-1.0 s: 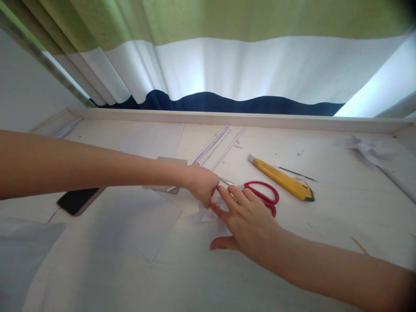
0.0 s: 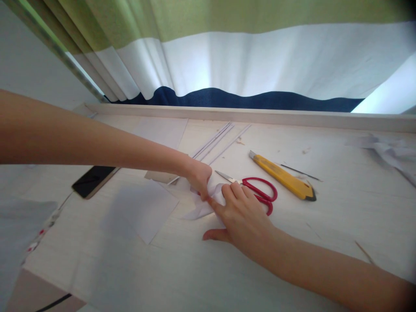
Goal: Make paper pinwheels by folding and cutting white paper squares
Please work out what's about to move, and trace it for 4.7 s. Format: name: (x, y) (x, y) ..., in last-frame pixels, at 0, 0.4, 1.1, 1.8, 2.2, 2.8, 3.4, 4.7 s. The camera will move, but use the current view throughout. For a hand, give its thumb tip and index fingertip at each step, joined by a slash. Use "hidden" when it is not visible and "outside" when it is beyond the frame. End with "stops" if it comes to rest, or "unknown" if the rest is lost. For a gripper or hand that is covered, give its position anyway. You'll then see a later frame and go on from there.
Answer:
white paper pinwheel: (209, 198) (207, 199) (208, 200) (207, 198) (205, 198) (204, 197) (204, 196) (198, 197)
left hand: (209, 201)/(199, 197) (209, 201)/(200, 198) (208, 200)/(201, 198) (206, 194)/(201, 195) (203, 195)/(199, 195) (201, 199)/(205, 187) (198, 197)/(207, 195) (194, 200)/(204, 195)
right hand: (204, 236)/(211, 198) (203, 236)/(211, 199) (203, 233)/(210, 198) (214, 213)/(208, 196) (212, 209)/(206, 196) (211, 208)/(204, 196) (211, 210)/(207, 194) (206, 216)/(200, 195)

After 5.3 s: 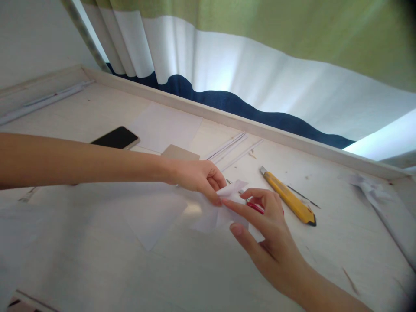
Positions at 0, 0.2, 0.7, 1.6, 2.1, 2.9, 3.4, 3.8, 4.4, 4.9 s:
white paper pinwheel: (221, 204) (225, 194) (232, 190) (237, 180) (234, 182) (234, 184) (232, 181) (233, 182) (229, 203) (229, 203)
left hand: (222, 207)/(229, 204) (225, 201)/(229, 187) (232, 193)/(224, 174) (238, 180)/(239, 180) (235, 183)/(237, 180) (234, 189)/(239, 182) (235, 185)/(238, 182) (234, 183)/(236, 181) (229, 205)/(233, 189) (228, 204)/(231, 187)
right hand: (236, 223)/(227, 201) (254, 199)/(259, 179) (235, 194)/(231, 190) (242, 183)/(240, 181) (237, 185)/(236, 187) (237, 185)/(235, 186) (234, 187)/(232, 180) (262, 180)/(287, 153) (236, 198)/(235, 189) (232, 202)/(235, 190)

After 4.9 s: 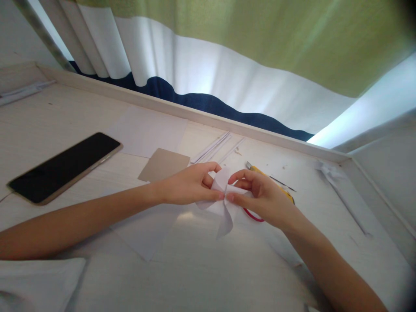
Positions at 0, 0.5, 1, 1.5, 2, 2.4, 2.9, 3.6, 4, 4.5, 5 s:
left hand: (225, 198)/(225, 182) (227, 195)/(224, 179) (226, 195)/(224, 180) (225, 192)/(223, 177) (224, 195)/(224, 178) (223, 195)/(224, 177) (225, 195)/(224, 173) (221, 200)/(223, 184) (221, 202)/(223, 184) (213, 202)/(223, 177) (216, 196)/(222, 181)

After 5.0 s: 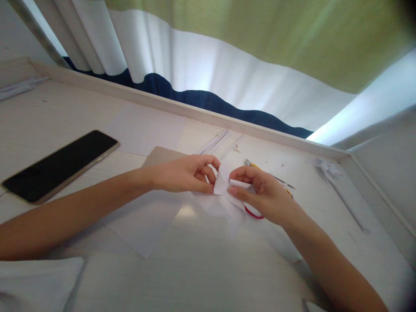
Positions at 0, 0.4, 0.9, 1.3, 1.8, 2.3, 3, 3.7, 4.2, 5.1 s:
white paper pinwheel: (224, 194) (225, 190) (225, 187) (225, 187) (226, 183) (227, 184) (225, 185) (229, 180) (231, 178) (229, 185)
left hand: (215, 194)/(221, 178) (216, 185)/(217, 193) (223, 183)/(204, 194) (221, 187)/(214, 193) (223, 182)/(217, 187) (224, 182)/(221, 184) (223, 186)/(219, 185) (224, 183)/(225, 179) (221, 176)/(224, 172) (226, 179)/(225, 182)
right hand: (229, 189)/(229, 180) (231, 188)/(230, 179) (231, 185)/(230, 178) (229, 186)/(229, 178) (237, 191)/(233, 166) (230, 189)/(231, 164) (229, 190)/(230, 174) (236, 182)/(242, 164) (236, 180)/(243, 163) (232, 187)/(238, 164)

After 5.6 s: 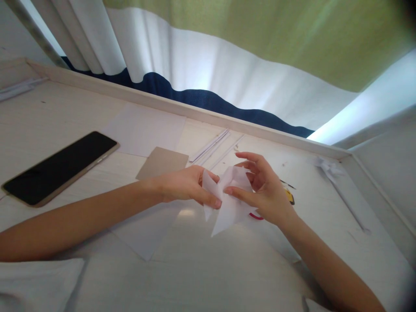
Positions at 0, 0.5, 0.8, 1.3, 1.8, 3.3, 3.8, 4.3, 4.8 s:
white paper pinwheel: (223, 195) (218, 184) (219, 185) (221, 185) (224, 188) (220, 192) (219, 200) (220, 203) (220, 205)
left hand: (222, 208)/(226, 201) (216, 194)/(220, 189) (217, 193)/(219, 191) (219, 189)/(226, 190) (223, 199)/(230, 193) (224, 196)/(230, 183) (220, 199)/(219, 187) (220, 202)/(213, 188) (220, 203)/(219, 192)
right hand: (228, 191)/(238, 156) (258, 181)/(259, 174) (254, 184)/(253, 175) (222, 208)/(216, 205) (224, 198)/(226, 198) (227, 197)/(232, 197) (224, 204)/(227, 189) (222, 206)/(222, 202) (220, 211)/(226, 208)

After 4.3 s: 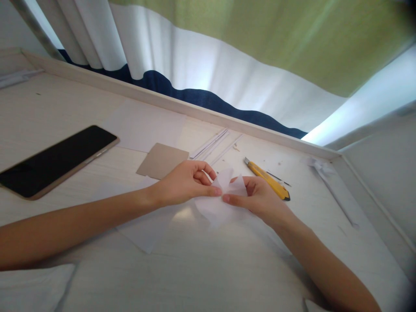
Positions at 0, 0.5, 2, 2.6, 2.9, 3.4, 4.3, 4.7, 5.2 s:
white paper pinwheel: (222, 195) (221, 197) (225, 189) (218, 175) (220, 178) (222, 186) (226, 190) stops
left hand: (222, 194)/(214, 182) (221, 195)/(220, 185) (227, 188)/(228, 186) (218, 170)/(223, 167) (221, 175)/(224, 171) (225, 186)/(228, 182) (228, 190)/(229, 193) stops
right hand: (224, 198)/(223, 194) (222, 203)/(227, 200) (226, 187)/(224, 182) (242, 196)/(233, 193) (237, 198)/(231, 197) (229, 194)/(229, 195) (212, 223)/(211, 216) (221, 208)/(220, 212) (226, 199)/(230, 203)

